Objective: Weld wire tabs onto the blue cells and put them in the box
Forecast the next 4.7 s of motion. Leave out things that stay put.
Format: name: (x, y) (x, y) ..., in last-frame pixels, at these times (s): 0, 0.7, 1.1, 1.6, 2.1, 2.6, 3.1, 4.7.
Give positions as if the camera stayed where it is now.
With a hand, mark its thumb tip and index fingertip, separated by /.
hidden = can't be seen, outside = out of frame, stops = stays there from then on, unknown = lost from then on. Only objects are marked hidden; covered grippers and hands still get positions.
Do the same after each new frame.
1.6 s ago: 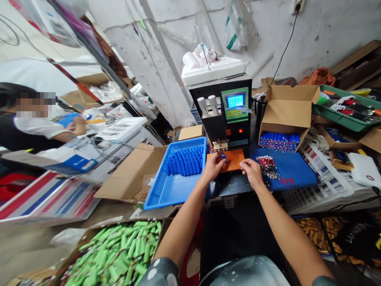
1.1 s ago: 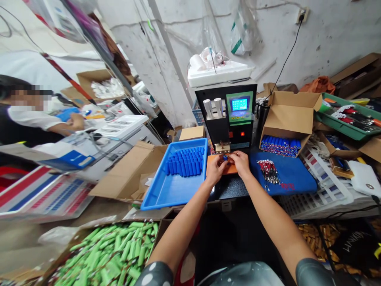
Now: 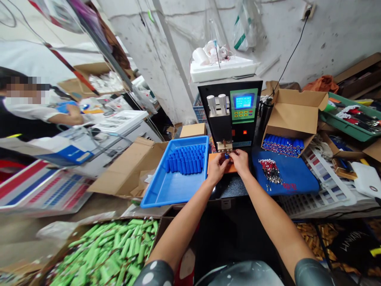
blue battery cell: (227, 156) (226, 156) (226, 156) (226, 158) (228, 160) (228, 159) (230, 165) (226, 157)
wire lead with metal tabs: (229, 153) (229, 153) (229, 153) (229, 157) (230, 159) (229, 162) (234, 160) hidden
left hand: (229, 159)/(229, 154) (229, 159)/(229, 154) (229, 159)/(229, 154) (229, 160)/(227, 154) (226, 168)/(227, 169) (225, 166)/(227, 165) (227, 168)/(232, 159) (228, 161)/(229, 159)
right hand: (230, 153)/(229, 154) (229, 152)/(228, 154) (230, 153)/(229, 154) (229, 158)/(232, 162) (229, 158)/(232, 163) (229, 162)/(230, 165) (235, 156)/(238, 162) unknown

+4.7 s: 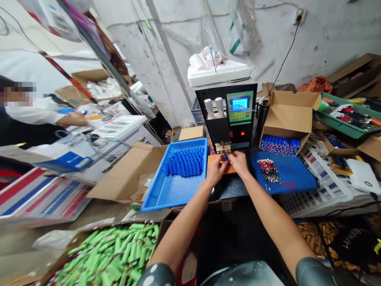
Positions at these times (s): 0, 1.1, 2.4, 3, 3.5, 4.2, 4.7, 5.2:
blue battery cell: (224, 158) (224, 157) (264, 154) (284, 141) (286, 142) hidden hidden hidden
wire lead with metal tabs: hidden hidden hidden hidden hidden hidden (270, 162) (279, 152)
left hand: (227, 162)/(227, 160) (226, 162)/(227, 160) (264, 157)/(264, 152) (291, 145)/(292, 138) (289, 145)/(292, 140) (225, 173)/(225, 169) (222, 173)/(222, 171) (222, 173)/(222, 171)

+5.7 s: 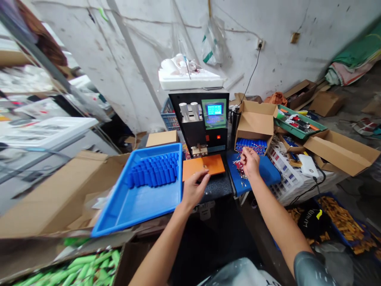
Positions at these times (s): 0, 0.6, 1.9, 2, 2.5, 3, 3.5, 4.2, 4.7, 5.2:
blue battery cell: hidden hidden (145, 184) (145, 182) (196, 162) (204, 160) stops
wire lead with metal tabs: (241, 160) (216, 172) (216, 180) (217, 180) (224, 178) (219, 165) (206, 157) stops
left hand: (209, 175)/(209, 171) (213, 176)/(213, 178) (154, 181)/(147, 185) (151, 181)/(147, 185) (199, 163)/(197, 163) (207, 164)/(206, 162) (206, 164)/(205, 158) stops
right hand: (244, 148)/(245, 151) (219, 165)/(219, 168) (216, 179)/(216, 181) (217, 179)/(218, 182) (225, 176)/(225, 179) (219, 163)/(220, 167) (206, 156)/(207, 159) (204, 156)/(204, 159) stops

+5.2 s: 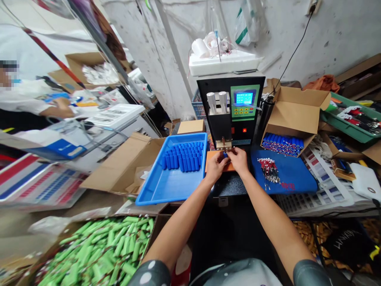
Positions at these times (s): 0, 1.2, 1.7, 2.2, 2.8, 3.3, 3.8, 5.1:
wire lead with metal tabs: (228, 152) (231, 158) (234, 158) (234, 157) (234, 156) (232, 155) (227, 152) hidden
right hand: (227, 150)/(227, 153) (232, 156)/(235, 161) (233, 155)/(236, 160) (233, 154)/(236, 160) (233, 153)/(236, 158) (232, 152)/(235, 158) (230, 150)/(228, 154) unknown

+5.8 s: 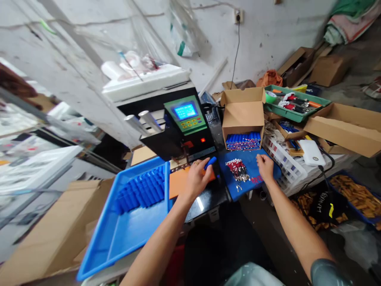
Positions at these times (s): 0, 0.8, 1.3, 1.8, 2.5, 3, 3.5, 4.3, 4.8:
blue battery cell: (210, 163) (243, 137) (244, 139) hidden hidden hidden hidden hidden hidden
wire lead with metal tabs: hidden hidden hidden hidden (241, 160) (243, 151) (204, 181) (181, 194) (200, 180)
left hand: (211, 166)/(211, 159) (248, 138)/(249, 133) (248, 138)/(250, 134) (217, 168)/(220, 164) (184, 193)/(188, 189) (184, 193)/(187, 188) (205, 187)/(204, 183) (180, 193)/(182, 198) (143, 201)/(136, 204)
right hand: (258, 154)/(257, 159) (260, 155)/(258, 161) (260, 155)/(259, 162) (256, 155)/(256, 161) (240, 158)/(242, 161) (242, 145)/(245, 148) (201, 168)/(206, 173) (178, 193)/(185, 193) (198, 180)/(202, 181)

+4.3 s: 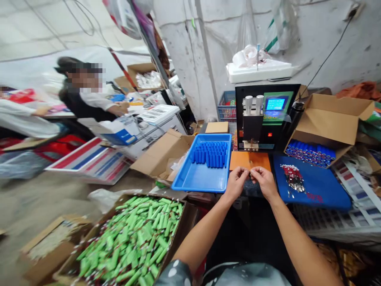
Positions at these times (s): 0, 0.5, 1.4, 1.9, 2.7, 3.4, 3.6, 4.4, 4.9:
blue battery cell: hidden (206, 162) (249, 157) (246, 156) (251, 156) stops
wire lead with metal tabs: (249, 172) (263, 169) (271, 170) (268, 165) (255, 154) (253, 153) (252, 152) (253, 153) (254, 156)
left hand: (249, 171)/(248, 175) (211, 163)/(206, 162) (251, 159)/(249, 158) (251, 159)/(249, 157) (254, 160)/(253, 155) stops
right hand: (251, 170)/(251, 173) (263, 167)/(263, 170) (272, 169)/(270, 172) (270, 164)/(270, 167) (255, 153)/(256, 156) (252, 153)/(251, 155) (252, 153)/(251, 155) (253, 153)/(252, 156) (252, 156)/(256, 162)

